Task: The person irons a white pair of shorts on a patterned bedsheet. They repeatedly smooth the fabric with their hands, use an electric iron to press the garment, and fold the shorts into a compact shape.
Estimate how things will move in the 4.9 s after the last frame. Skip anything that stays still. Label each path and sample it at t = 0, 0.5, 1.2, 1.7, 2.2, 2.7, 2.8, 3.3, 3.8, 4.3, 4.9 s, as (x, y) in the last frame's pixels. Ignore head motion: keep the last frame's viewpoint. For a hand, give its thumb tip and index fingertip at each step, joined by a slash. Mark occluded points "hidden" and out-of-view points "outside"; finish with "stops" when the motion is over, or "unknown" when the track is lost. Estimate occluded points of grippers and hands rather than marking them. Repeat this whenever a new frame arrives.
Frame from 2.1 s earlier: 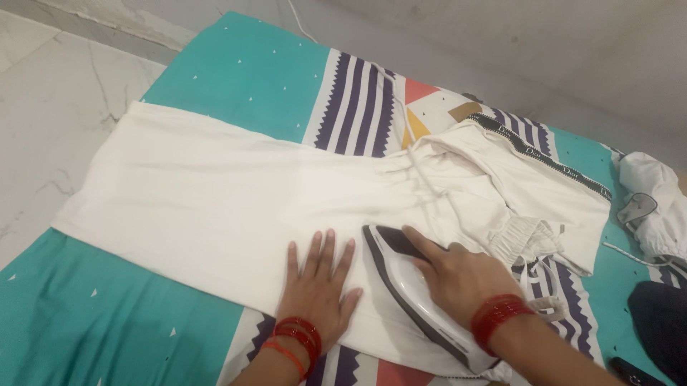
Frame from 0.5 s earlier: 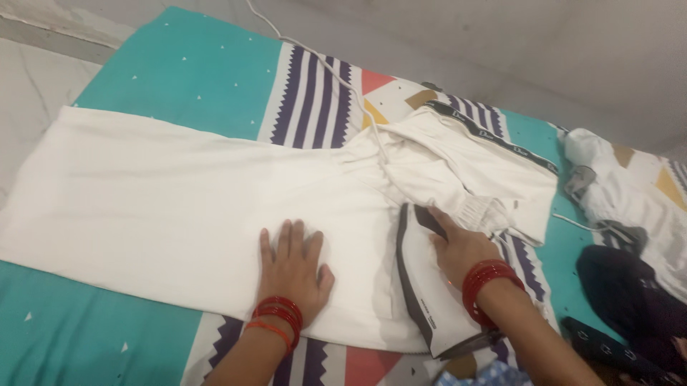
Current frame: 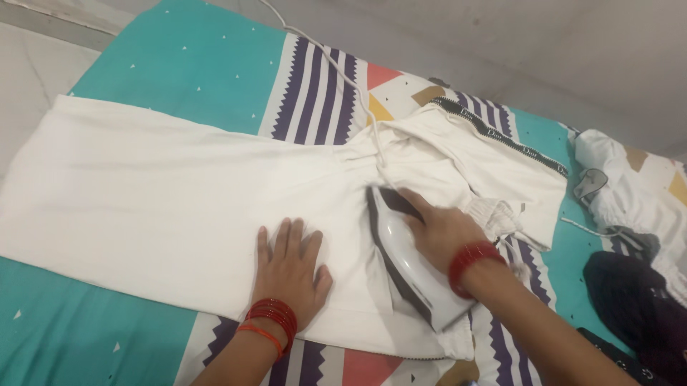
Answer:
white and black electric iron: (419, 257) (445, 305) (448, 227) (384, 265) (384, 246) (386, 250) (371, 258) (334, 213) (366, 242) (300, 191) (382, 252)
left hand: (322, 269)/(314, 231) (324, 264)/(314, 222) (409, 329)/(401, 302) (314, 274)/(315, 262) (273, 207)/(271, 171) (266, 172)/(258, 149) (273, 158)/(268, 136) (265, 143)/(261, 146) (226, 141)/(230, 140) (221, 137)/(220, 134) (257, 184)/(245, 147)
right hand: (408, 220)/(405, 189) (436, 283)/(429, 243) (427, 193)/(436, 166) (373, 248)/(365, 213) (368, 219)/(371, 190) (372, 224)/(379, 200) (363, 239)/(361, 206) (323, 178)/(336, 162) (364, 221)/(375, 197) (288, 158)/(299, 142) (373, 224)/(388, 205)

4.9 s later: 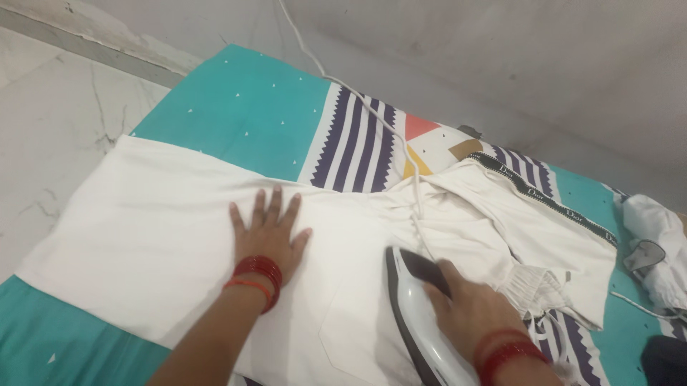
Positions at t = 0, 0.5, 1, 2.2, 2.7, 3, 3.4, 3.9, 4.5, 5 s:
white and black electric iron: (435, 320) (383, 253) (406, 338) outside (285, 358) (312, 372) outside (361, 298) (375, 301) (394, 264)
left hand: (307, 230)/(299, 193) (298, 221)/(293, 189) (286, 244)/(283, 209) (195, 245)/(194, 205) (202, 234)/(209, 200) (205, 238)/(202, 199) (306, 315)/(313, 266) (279, 297)/(290, 251) (295, 278)/(291, 239) (336, 290)/(336, 247)
right hand: (427, 287)/(442, 265) (375, 216)/(388, 202) (396, 315)/(388, 278) outside/(374, 357) (267, 356)/(273, 306) (301, 374)/(302, 321) outside/(411, 385) (414, 323)/(385, 334) (390, 283)/(395, 229) (408, 251)/(408, 204)

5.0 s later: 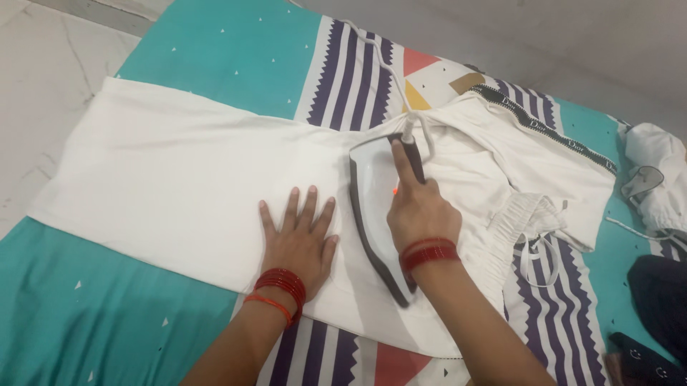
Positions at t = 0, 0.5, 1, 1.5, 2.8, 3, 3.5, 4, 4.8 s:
white and black electric iron: (389, 209) (428, 230) (463, 266) (467, 279) (491, 293) (497, 295) (374, 260) (406, 266) (447, 250)
left hand: (333, 238)/(331, 197) (366, 256)/(370, 214) (368, 256)/(372, 215) (369, 255)/(372, 215) (377, 269)/(383, 225) (394, 308)/(403, 270) (284, 241)/(290, 198) (289, 239)/(292, 194) (288, 237)/(287, 191)
right hand: (402, 195)/(401, 148) (444, 208)/(444, 161) (485, 242)/(489, 192) (484, 253)/(488, 202) (513, 256)/(536, 219) (523, 255)/(544, 219) (393, 222)/(416, 186) (419, 230)/(429, 191) (468, 221)/(480, 188)

